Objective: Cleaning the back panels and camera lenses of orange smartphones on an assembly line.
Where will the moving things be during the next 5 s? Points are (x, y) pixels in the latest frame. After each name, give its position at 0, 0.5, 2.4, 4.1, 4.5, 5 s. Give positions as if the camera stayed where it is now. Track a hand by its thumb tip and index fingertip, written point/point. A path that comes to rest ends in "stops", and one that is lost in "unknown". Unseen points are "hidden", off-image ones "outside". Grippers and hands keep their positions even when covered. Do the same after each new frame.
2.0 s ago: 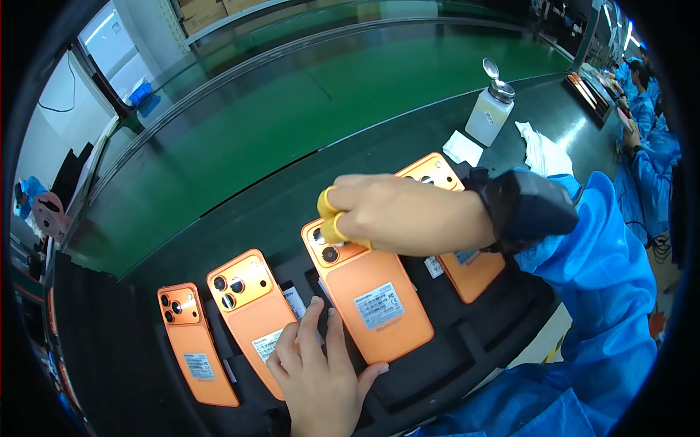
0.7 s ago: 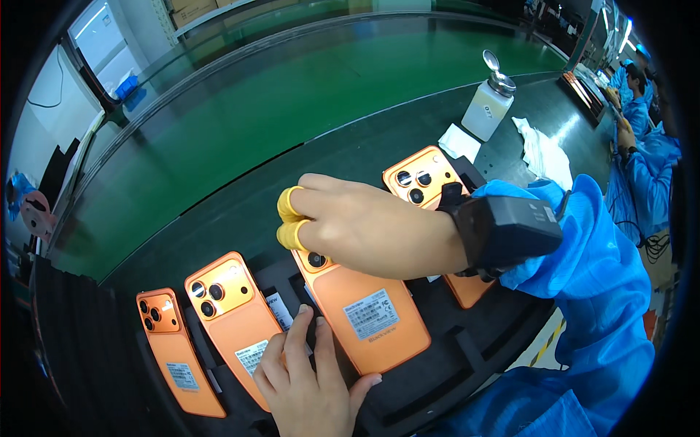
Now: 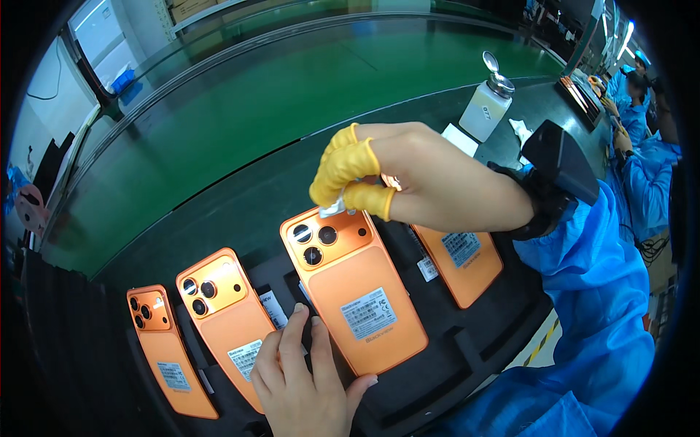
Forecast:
small white cleaning wipe: (332, 208) hidden hidden (515, 196) (589, 191) (176, 255)
left hand: (358, 381)/(321, 327) (365, 380)/(325, 325) (366, 376)/(319, 322) (370, 391)/(340, 351) (302, 406)/(261, 366) (309, 424)/(257, 394)
right hand: (344, 205)/(330, 196) (343, 250)/(327, 237) (350, 238)/(325, 235) (533, 197)/(515, 141) (634, 198)/(599, 132) (191, 238)/(163, 235)

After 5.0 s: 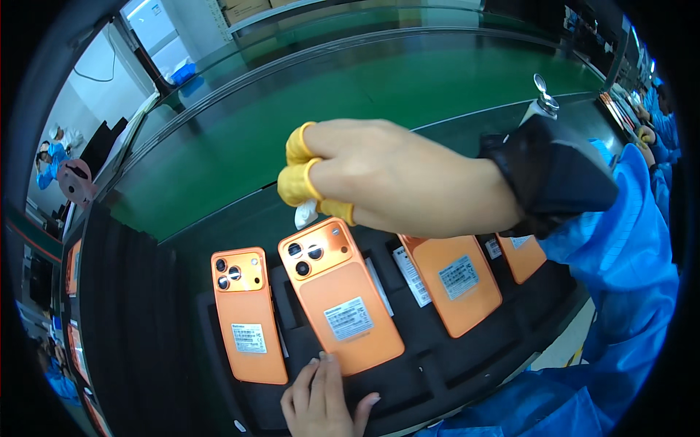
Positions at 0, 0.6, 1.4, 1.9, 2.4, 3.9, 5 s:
small white cleaning wipe: (306, 213) (300, 232) (294, 252) (323, 254) hidden (339, 253) hidden
left hand: (371, 393)/(329, 360) (385, 391)/(339, 361) (387, 392)/(340, 361) unknown
right hand: (322, 200)/(298, 194) (315, 261)/(307, 259) (317, 245)/(309, 238) (340, 248)/(332, 238) (354, 261)/(350, 255) (355, 251)/(350, 242) (320, 282)/(313, 278)

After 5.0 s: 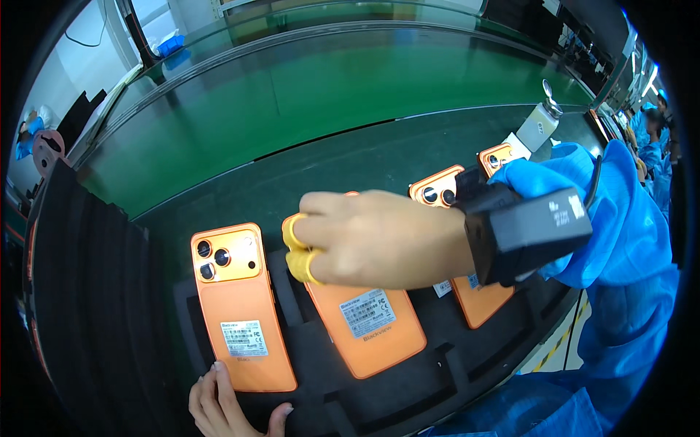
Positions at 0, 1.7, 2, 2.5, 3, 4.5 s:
small white cleaning wipe: hidden (409, 21) (213, 108) (194, 253) (248, 274) hidden
left hand: (283, 405)/(223, 366) (283, 406)/(233, 371) (285, 406)/(238, 373) (289, 404)/(243, 378) unknown
right hand: (333, 268)/(323, 263) (413, 8)/outside (240, 86)/(203, 59) (202, 254)/(194, 245) (250, 271)/(241, 261) (224, 288)/(211, 278)

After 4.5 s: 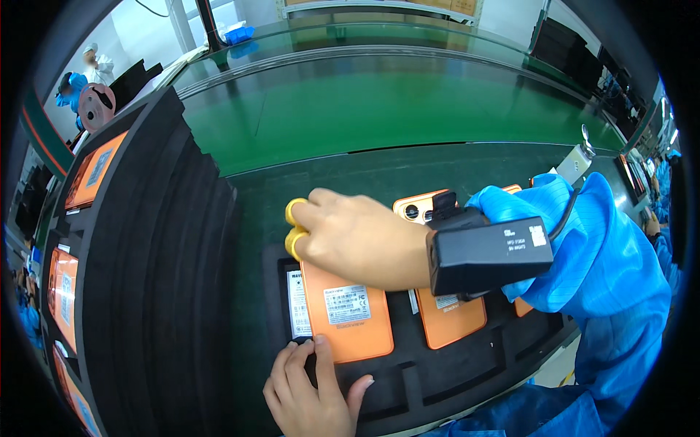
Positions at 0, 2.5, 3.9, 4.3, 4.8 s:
left hand: (367, 376)/(325, 340) (350, 359)/(315, 326) (372, 342)/(303, 306) (355, 331)/(290, 284) (362, 327)/(292, 274)
right hand: (321, 253)/(309, 242) (646, 271)/(645, 262) (612, 210)/(615, 191) (594, 253)/(594, 239) (575, 219)/(575, 207)

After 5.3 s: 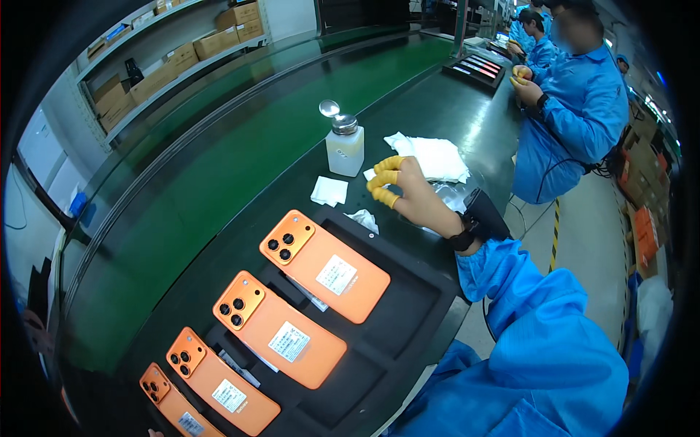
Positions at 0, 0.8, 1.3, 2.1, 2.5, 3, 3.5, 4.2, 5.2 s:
orange smartphone: (177, 408) (177, 408) (177, 408) (177, 408) (173, 419) (163, 430) (167, 432) (169, 428) (174, 408)
crumpled white wipe: (364, 221) (359, 216) (363, 207) (388, 178) (387, 180) (395, 173) (396, 173) (398, 172) (366, 196)
left hand: outside/(155, 432) outside/(171, 434) outside/(171, 434) (222, 415)/(157, 403) (210, 423)/(141, 413) outside outside outside (192, 402)/(147, 378)
right hand: (374, 202)/(372, 188) (369, 226)/(362, 211) (376, 205)/(366, 195) (401, 174)/(392, 161) (399, 176)/(390, 166) (404, 171)/(398, 159) unknown

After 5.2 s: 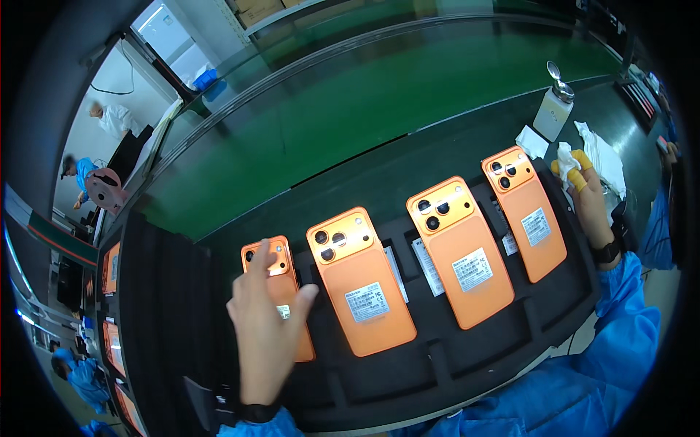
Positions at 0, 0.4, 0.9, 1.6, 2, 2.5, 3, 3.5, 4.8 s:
orange smartphone: (361, 282) (361, 282) (361, 282) (354, 279) (354, 277) (370, 280) (375, 261) stops
crumpled white wipe: (568, 165) (565, 173) (560, 166) (566, 184) (565, 185) (563, 190) (564, 192) (562, 194) (559, 196)
left hand: (308, 302)/(263, 257) (414, 317)/(350, 271) (406, 283)/(348, 236) (381, 312)/(316, 277) (385, 317)/(313, 287) (388, 310)/(309, 255) (374, 308)/(312, 250) (438, 324)/(420, 265) (451, 314)/(414, 254)
right hand: (574, 169)/(565, 152) (571, 178)/(564, 163) (562, 176)/(559, 157) (567, 187)/(560, 178) (565, 188)/(560, 178) (563, 191)/(557, 183) (565, 194)/(559, 187) stops

